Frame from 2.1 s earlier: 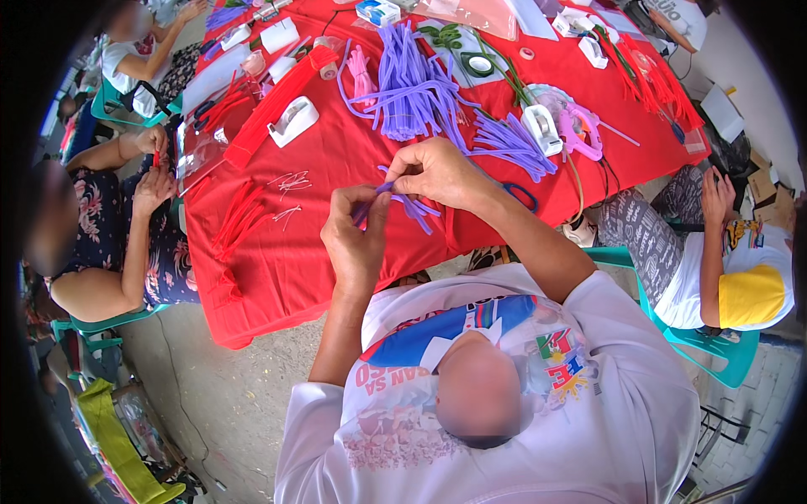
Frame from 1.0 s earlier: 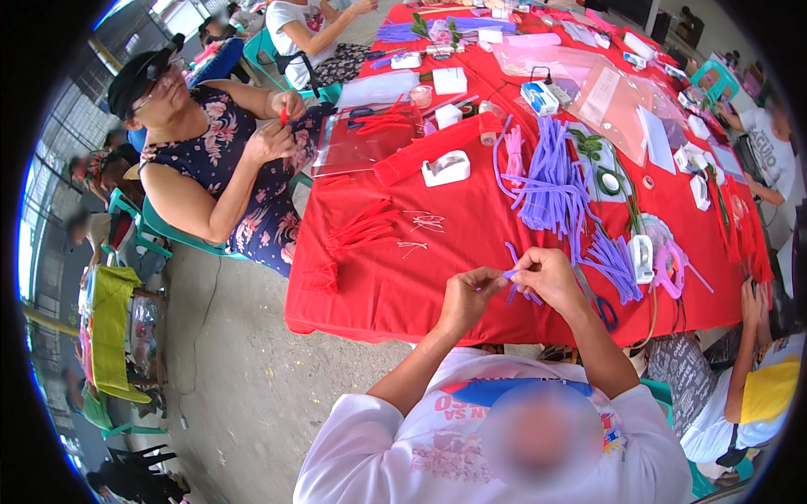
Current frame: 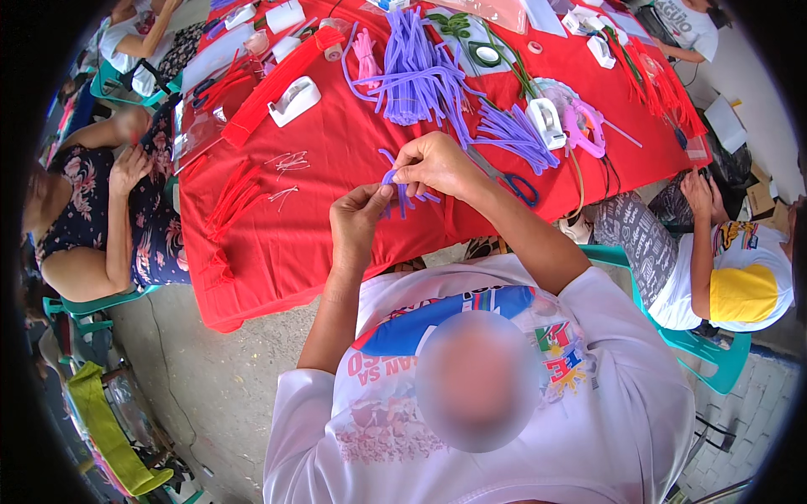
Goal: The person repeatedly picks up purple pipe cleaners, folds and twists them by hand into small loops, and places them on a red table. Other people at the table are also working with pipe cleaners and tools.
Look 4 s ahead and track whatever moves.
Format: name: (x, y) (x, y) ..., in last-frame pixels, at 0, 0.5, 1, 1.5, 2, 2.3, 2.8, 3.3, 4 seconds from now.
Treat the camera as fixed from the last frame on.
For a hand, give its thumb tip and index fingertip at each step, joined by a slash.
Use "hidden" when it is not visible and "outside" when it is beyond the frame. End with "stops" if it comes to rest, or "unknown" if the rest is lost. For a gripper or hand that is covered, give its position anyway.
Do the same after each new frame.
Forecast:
looped purple pipe cleaner petal: (388, 180) (389, 178) (358, 179) (345, 174) (388, 180) (387, 182) (397, 189) (402, 188) (404, 191)
short purple pipe cleaner: (402, 198) (402, 198) (402, 198) (383, 183) (382, 171) (390, 158) (399, 180) (405, 182) (415, 194)
left hand: (386, 188)/(393, 189) (389, 184)/(396, 184) (358, 180)/(368, 185) (343, 177)/(353, 180) (387, 184)/(391, 187) (387, 189)/(390, 192) (396, 195)/(403, 192) (404, 196)/(403, 191) (404, 189)/(407, 195)
right hand: (396, 175)/(396, 176) (397, 172)/(397, 173) (405, 150)/(405, 151) (390, 174)/(391, 175) (394, 166)/(390, 167) (400, 160)/(397, 154) (407, 180)/(407, 179) (413, 186)/(415, 186) (412, 190)/(417, 190)

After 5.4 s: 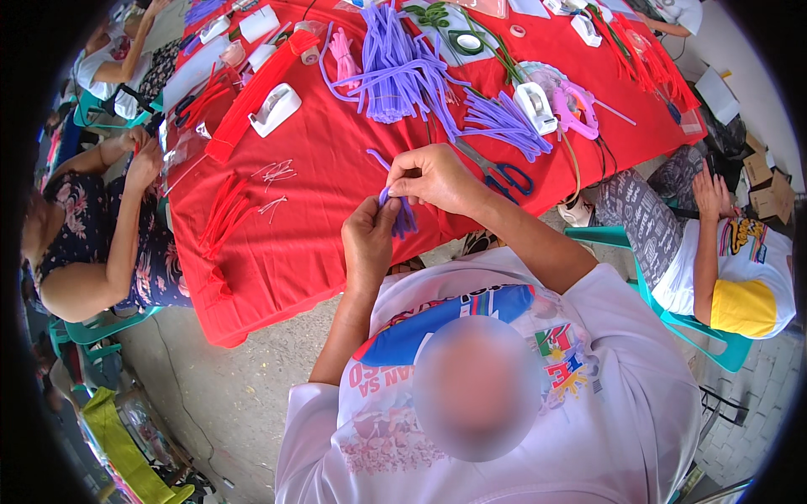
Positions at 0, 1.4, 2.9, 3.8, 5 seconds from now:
looped purple pipe cleaner petal: (390, 199) (435, 194) (518, 167) (559, 151) (553, 158)
left hand: (394, 199)/(399, 207) (438, 196)/(450, 212) (516, 161)/(521, 175) (558, 151)/(553, 158) (549, 153)/(553, 161)
right hand: (393, 190)/(395, 190) (439, 181)/(444, 184) (531, 151)/(526, 157) (577, 147)/(570, 150) (562, 153)/(559, 151)

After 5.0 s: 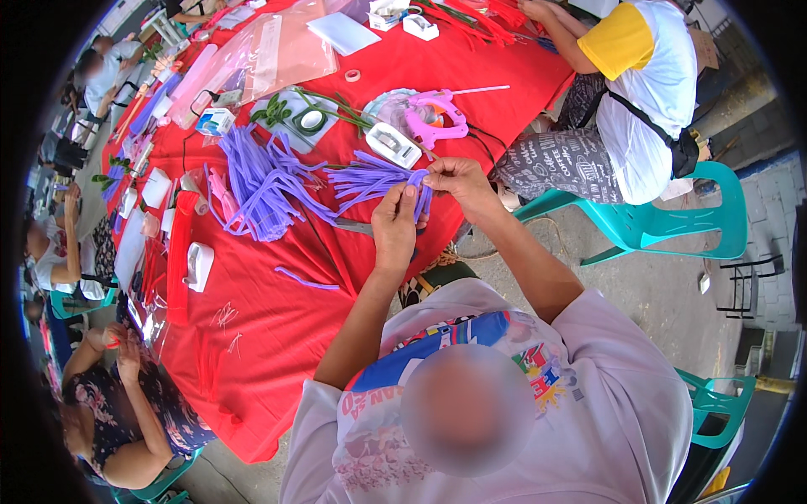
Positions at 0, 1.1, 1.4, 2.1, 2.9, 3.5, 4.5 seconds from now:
looped purple pipe cleaner petal: (420, 188) (370, 213) (361, 211) (385, 201) (437, 187) (440, 193) (433, 198)
left hand: (411, 187)/(422, 190) (370, 218)/(384, 222) (362, 222)/(378, 228) (383, 207)/(394, 218) (439, 196)/(447, 208) (441, 197)/(449, 201) (434, 201)/(436, 196)
right hand: (426, 178)/(423, 177) (372, 201)/(373, 200) (361, 201)/(361, 202) (395, 193)/(395, 197) (436, 174)/(433, 173) (443, 177)/(445, 182) (443, 184)/(442, 186)

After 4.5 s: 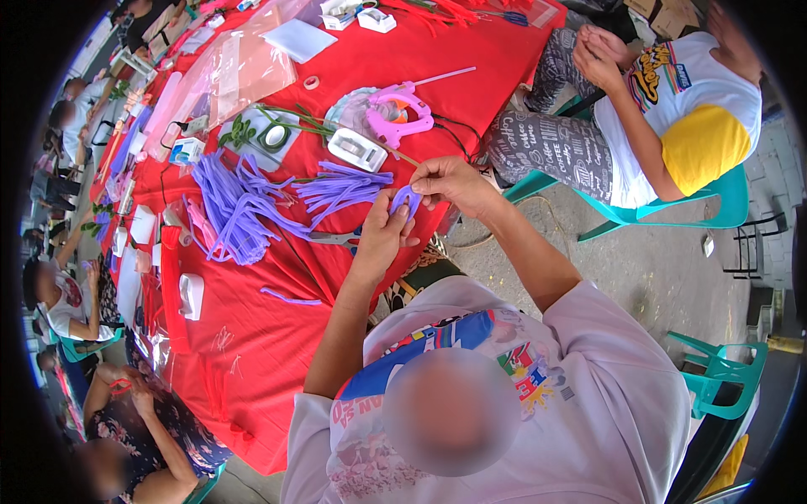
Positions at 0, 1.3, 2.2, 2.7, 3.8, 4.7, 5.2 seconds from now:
looped purple pipe cleaner petal: (406, 202) (400, 204) (400, 200) (398, 204) (394, 215) stops
left hand: (407, 204)/(409, 198) (400, 208)/(404, 200) (403, 213)/(407, 209) (395, 211)/(407, 214) (394, 219)/(408, 220) (400, 222)/(403, 231) (400, 222)/(406, 224)
right hand: (414, 186)/(414, 188) (407, 187)/(406, 180) (406, 192)/(408, 168) (405, 197)/(402, 186) (395, 203)/(396, 206) (399, 210)/(404, 214) (397, 210)/(402, 211)

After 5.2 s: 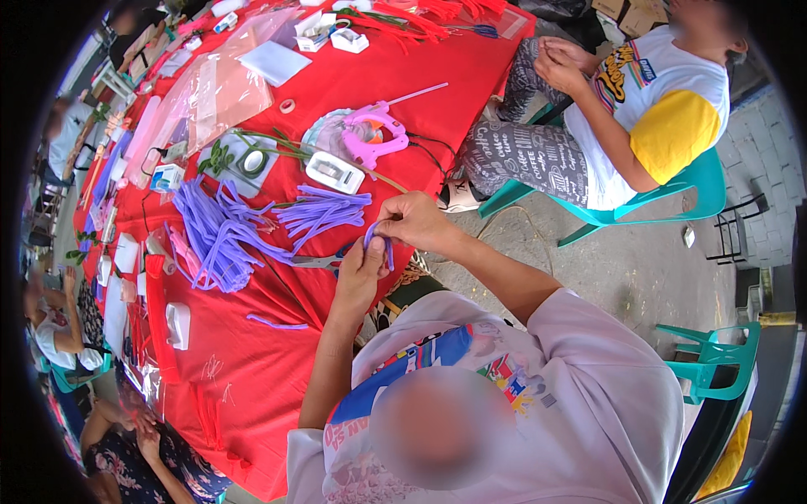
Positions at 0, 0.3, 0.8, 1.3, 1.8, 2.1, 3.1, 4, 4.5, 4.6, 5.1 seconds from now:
looped purple pipe cleaner petal: (377, 238) (374, 236) (323, 250) (262, 303) (257, 319) (259, 319) (264, 316) (262, 317) (258, 335) (259, 334) (261, 323)
left hand: (380, 242)/(386, 244) (376, 236)/(387, 239) (326, 248)/(336, 246) (263, 298)/(278, 296) (256, 320)/(272, 318) (253, 324)/(275, 320) (264, 322)/(276, 310) (264, 325)/(279, 314) (249, 338)/(247, 329) (250, 339)/(250, 329) (264, 324)/(274, 316)
right hand: (376, 230)/(382, 231) (373, 227)/(377, 227) (318, 239)/(324, 242) (251, 295)/(259, 294) (247, 310)/(255, 311) (251, 309)/(260, 312) (259, 309)/(265, 311) (256, 310)/(259, 313) (249, 327)/(252, 327) (249, 327)/(252, 327) (254, 318)/(258, 320)

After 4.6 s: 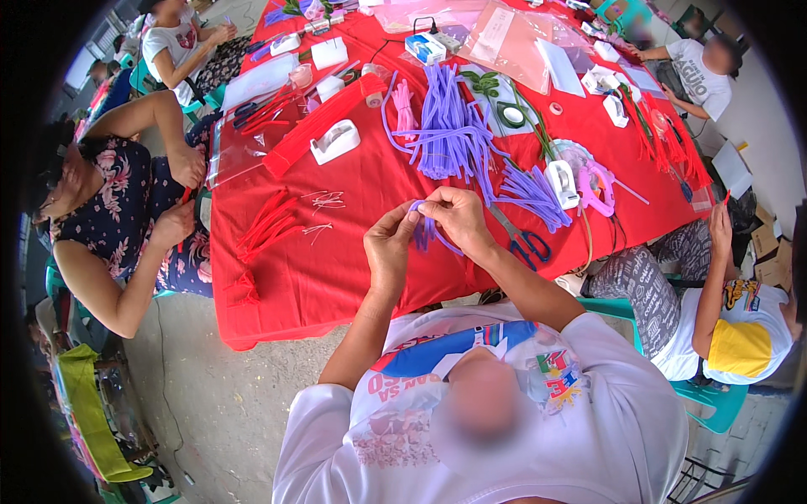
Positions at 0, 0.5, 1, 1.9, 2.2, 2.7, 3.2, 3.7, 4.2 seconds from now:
looped purple pipe cleaner petal: (422, 218) (428, 213) (435, 214) (440, 225) (418, 212) (420, 219) (446, 205) (479, 224) (481, 221)
long purple pipe cleaner: hidden hidden hidden hidden hidden (539, 182) (544, 159) (541, 197) (530, 207)
left hand: (415, 213)/(418, 208) (430, 217)/(439, 219) (435, 218)/(443, 219) (437, 228)/(444, 227) (419, 216)/(427, 226) (422, 221)/(430, 232) (448, 209)/(459, 221) (477, 226)/(487, 241) (483, 226)/(493, 218)
right hand: (421, 205)/(422, 208) (431, 204)/(431, 209) (432, 208)/(436, 214) (438, 214)/(441, 217) (554, 148)/(549, 140) (544, 200)/(542, 194) (561, 184)/(560, 184) (544, 203)/(538, 205) (533, 212)/(529, 214)

